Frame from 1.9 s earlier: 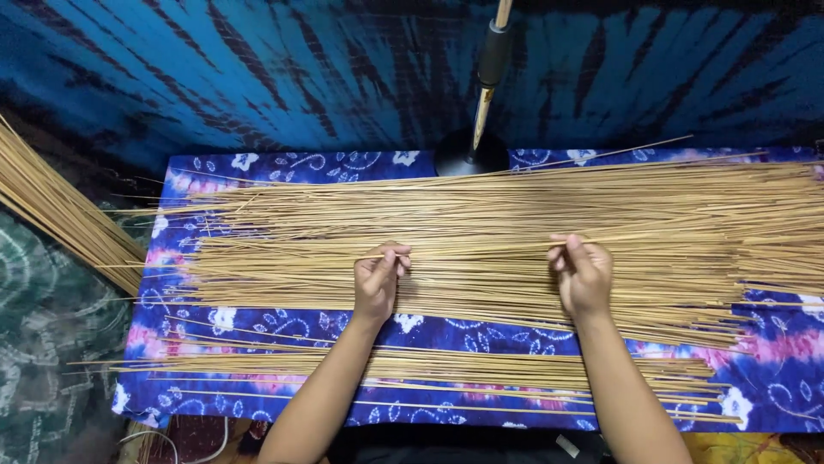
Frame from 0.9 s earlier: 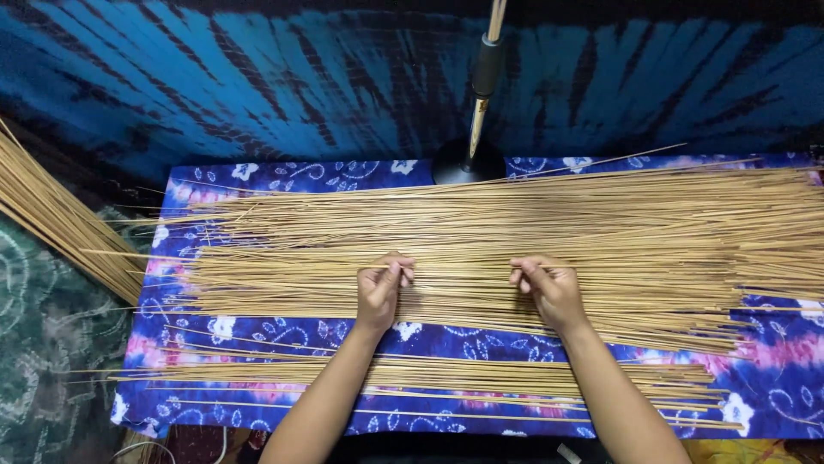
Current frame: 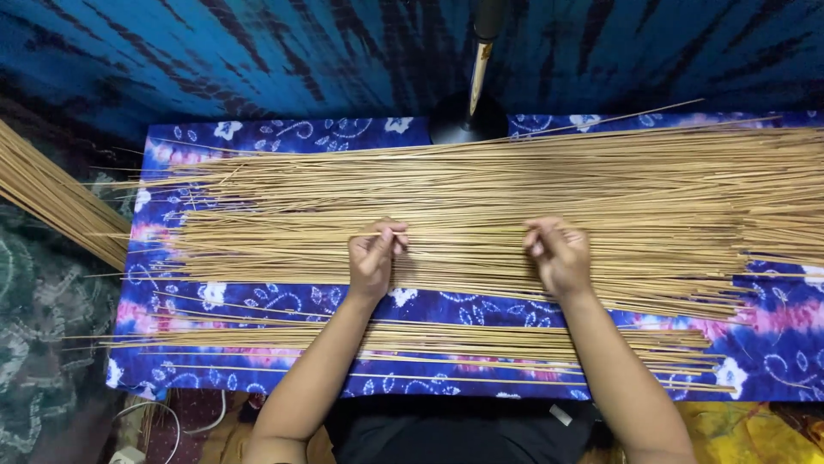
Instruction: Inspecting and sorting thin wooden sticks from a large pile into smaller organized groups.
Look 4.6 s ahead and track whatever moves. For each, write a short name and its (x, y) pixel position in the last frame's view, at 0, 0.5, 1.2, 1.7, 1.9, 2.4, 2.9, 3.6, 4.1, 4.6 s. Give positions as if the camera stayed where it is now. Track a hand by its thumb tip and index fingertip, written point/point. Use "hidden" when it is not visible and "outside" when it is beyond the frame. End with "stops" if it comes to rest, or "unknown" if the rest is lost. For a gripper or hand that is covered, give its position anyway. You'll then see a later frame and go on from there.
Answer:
left hand: (389, 228)/(405, 223) (387, 226)/(403, 224) (406, 233)/(422, 230) (388, 226)/(405, 223) (394, 227)/(410, 223) (397, 232)/(414, 229) (396, 232)/(413, 231) (389, 229)/(406, 225) (384, 227)/(402, 225) (396, 229)/(414, 229)
right hand: (546, 222)/(531, 221) (571, 211)/(555, 211) (527, 226)/(514, 228) (562, 212)/(549, 213) (565, 214)/(551, 215) (549, 220)/(534, 223) (526, 231)/(510, 228) (563, 216)/(545, 212) (538, 228)/(519, 222) (546, 224)/(530, 224)

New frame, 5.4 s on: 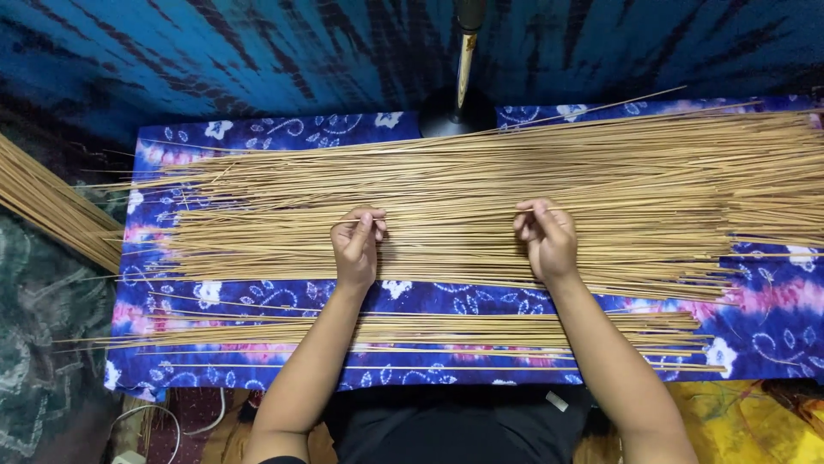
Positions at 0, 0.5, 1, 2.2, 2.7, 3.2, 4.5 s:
thin wooden stick: (425, 215) (419, 210) (418, 212) (409, 284) (413, 329) (414, 289) (414, 220)
left hand: (368, 214)/(383, 215) (348, 209)/(360, 208) (345, 216)/(358, 208) (343, 279)/(361, 274) (367, 330)/(391, 330) (363, 288)/(382, 285) (355, 223)/(376, 218)
right hand: (540, 203)/(521, 205) (584, 193)/(570, 186) (597, 196)/(575, 184) (620, 269)/(613, 274) (529, 316)/(512, 315) (526, 275)/(498, 280) (550, 202)/(530, 203)

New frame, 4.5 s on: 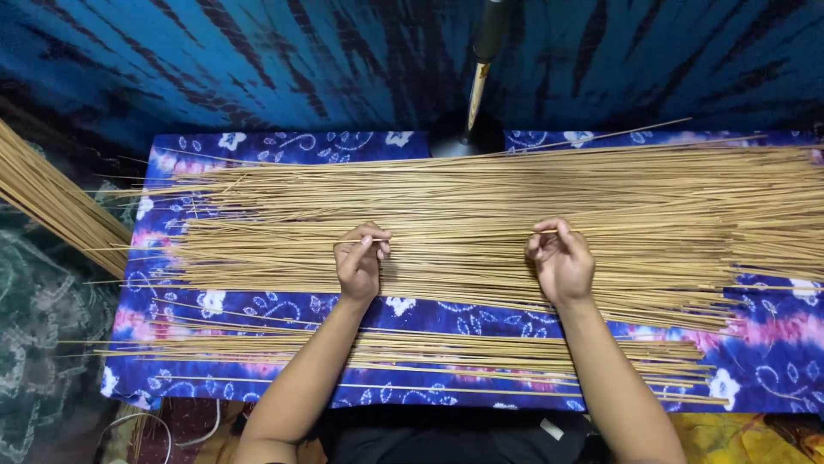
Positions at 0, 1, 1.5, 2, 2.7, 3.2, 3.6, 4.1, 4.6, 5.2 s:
left hand: (370, 238)/(390, 234) (365, 224)/(390, 228) (365, 227)/(392, 228) (350, 220)/(373, 221) (381, 226)/(397, 224) (378, 226)/(391, 226) (380, 229)/(392, 228) (383, 231)/(396, 230) (382, 232)/(398, 234) (346, 227)/(356, 236)
right hand: (564, 225)/(544, 226) (574, 234)/(568, 225) (564, 232)/(553, 229) (585, 222)/(582, 223) (559, 228)/(546, 226) (543, 231)/(527, 232) (573, 221)/(557, 220) (548, 228)/(531, 228) (554, 231)/(541, 230) (594, 223)/(579, 217)

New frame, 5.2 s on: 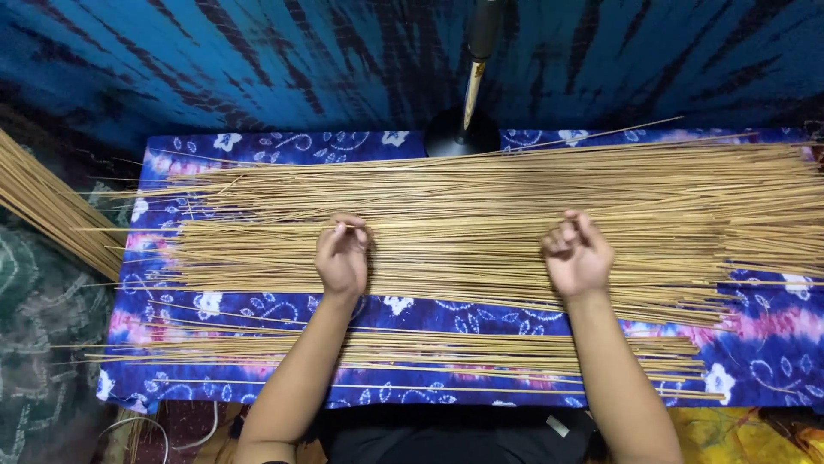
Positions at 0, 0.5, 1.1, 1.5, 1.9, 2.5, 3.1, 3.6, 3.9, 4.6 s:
thin wooden stick: (418, 224) (418, 226) (373, 281) (363, 324) hidden hidden hidden hidden hidden hidden
small bundle of thin wooden sticks: (412, 351) (412, 351) (412, 351) (412, 351) (404, 336) (416, 329) (416, 333) (420, 356) (422, 367) (409, 331)
left hand: (341, 226)/(351, 235) (345, 229)/(361, 231) (307, 287)/(324, 282) (341, 325)/(357, 320) (405, 371)/(405, 333) (415, 366)/(413, 319) (417, 380)/(417, 326) (422, 368)/(422, 349) (419, 372)/(420, 359) (405, 332)/(407, 323)
right hand: (586, 217)/(571, 212) (603, 225)/(569, 207) (565, 305)/(560, 288) (548, 335)/(541, 316) (547, 336)/(542, 335) (534, 361)/(535, 327) (524, 379)/(525, 329) (528, 373)/(527, 350) (529, 380)/(537, 366) (546, 339)/(545, 322)

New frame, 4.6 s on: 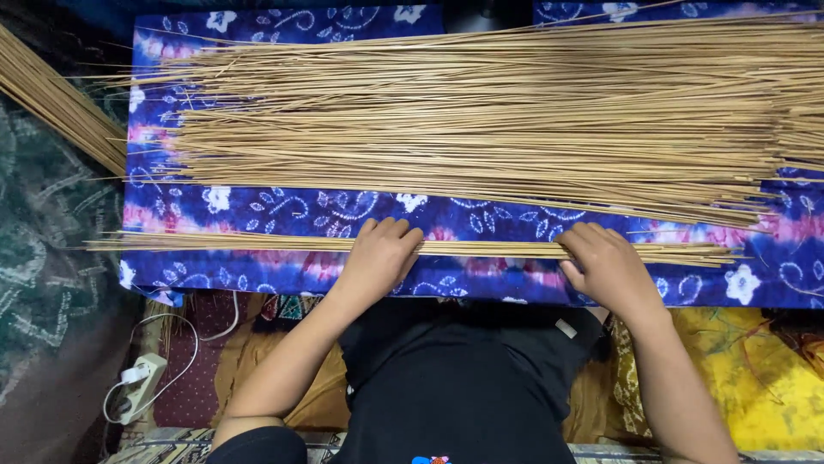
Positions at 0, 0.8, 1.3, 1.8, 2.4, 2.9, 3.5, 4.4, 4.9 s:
small bundle of thin wooden sticks: (418, 247) (425, 233) (443, 229) (451, 231) (439, 238) (434, 239) (419, 249) stops
left hand: (414, 250)/(417, 241) (436, 247)/(440, 224) (529, 253)/(537, 218) (551, 278)/(558, 234) (567, 292)/(569, 249) (584, 297)/(583, 249) (557, 261)/(561, 223) (468, 195)/(461, 186) (465, 191)/(465, 183)
right hand: (562, 262)/(562, 245) (577, 257)/(581, 233) (709, 243)/(708, 227) (707, 244)/(711, 226) (704, 248)/(703, 234) (699, 248)/(698, 233) (641, 219)/(651, 204) (494, 190)/(501, 181) (494, 190)/(499, 187)

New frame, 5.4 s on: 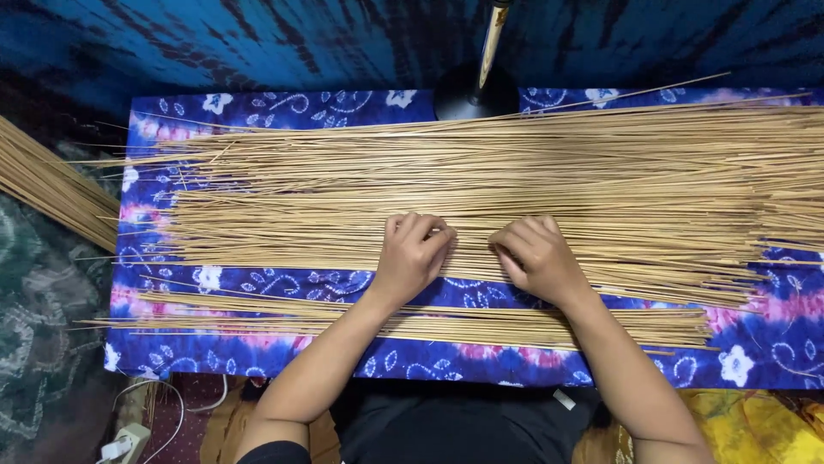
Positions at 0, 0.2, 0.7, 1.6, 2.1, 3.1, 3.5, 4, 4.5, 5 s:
left hand: (450, 238)/(451, 238) (441, 231)/(447, 229) (427, 223)/(437, 220) (416, 221)/(429, 223) (421, 223)/(437, 221) (426, 224)/(435, 227) (431, 230)/(443, 234) (425, 227)/(441, 226) (427, 231)/(438, 229) (431, 231)/(444, 233)
right hand: (496, 250)/(493, 245) (503, 242)/(498, 236) (508, 243)/(505, 231) (541, 228)/(522, 230) (546, 219)/(529, 214) (531, 230)/(516, 228) (525, 236)/(508, 234) (541, 232)/(518, 223) (540, 229)/(514, 225) (542, 225)/(520, 230)

